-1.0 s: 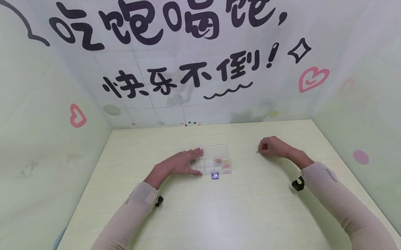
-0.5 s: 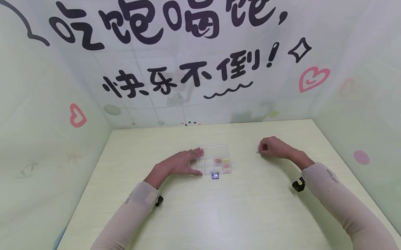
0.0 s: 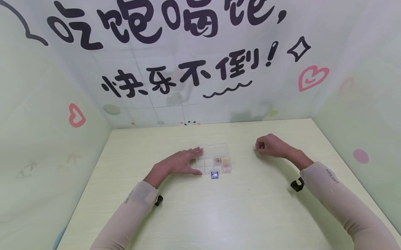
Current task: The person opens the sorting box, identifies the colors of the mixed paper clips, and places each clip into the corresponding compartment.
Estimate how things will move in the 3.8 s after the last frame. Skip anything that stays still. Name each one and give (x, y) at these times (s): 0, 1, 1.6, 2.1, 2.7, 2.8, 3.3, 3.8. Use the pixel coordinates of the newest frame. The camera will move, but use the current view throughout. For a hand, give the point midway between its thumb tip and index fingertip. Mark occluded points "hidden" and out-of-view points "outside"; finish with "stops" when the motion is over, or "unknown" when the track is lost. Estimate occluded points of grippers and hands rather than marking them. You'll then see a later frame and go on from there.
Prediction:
green paper clip: (255, 149) (233, 156) (220, 163) (217, 165) stops
right hand: (253, 150) (230, 157) (217, 164) (213, 164) (221, 162) (223, 161) (235, 156) (248, 152)

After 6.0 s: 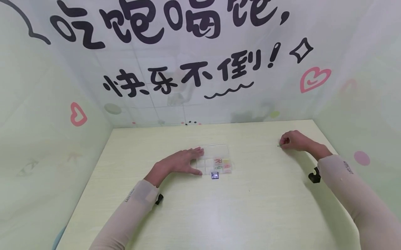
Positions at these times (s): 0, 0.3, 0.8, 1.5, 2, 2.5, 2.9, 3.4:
green paper clip: (279, 146) (280, 146) (275, 149) (259, 152) (247, 157) (234, 162) (223, 165) (217, 168)
right hand: (275, 146) (275, 147) (272, 148) (256, 152) (244, 157) (232, 161) (221, 164) (214, 166)

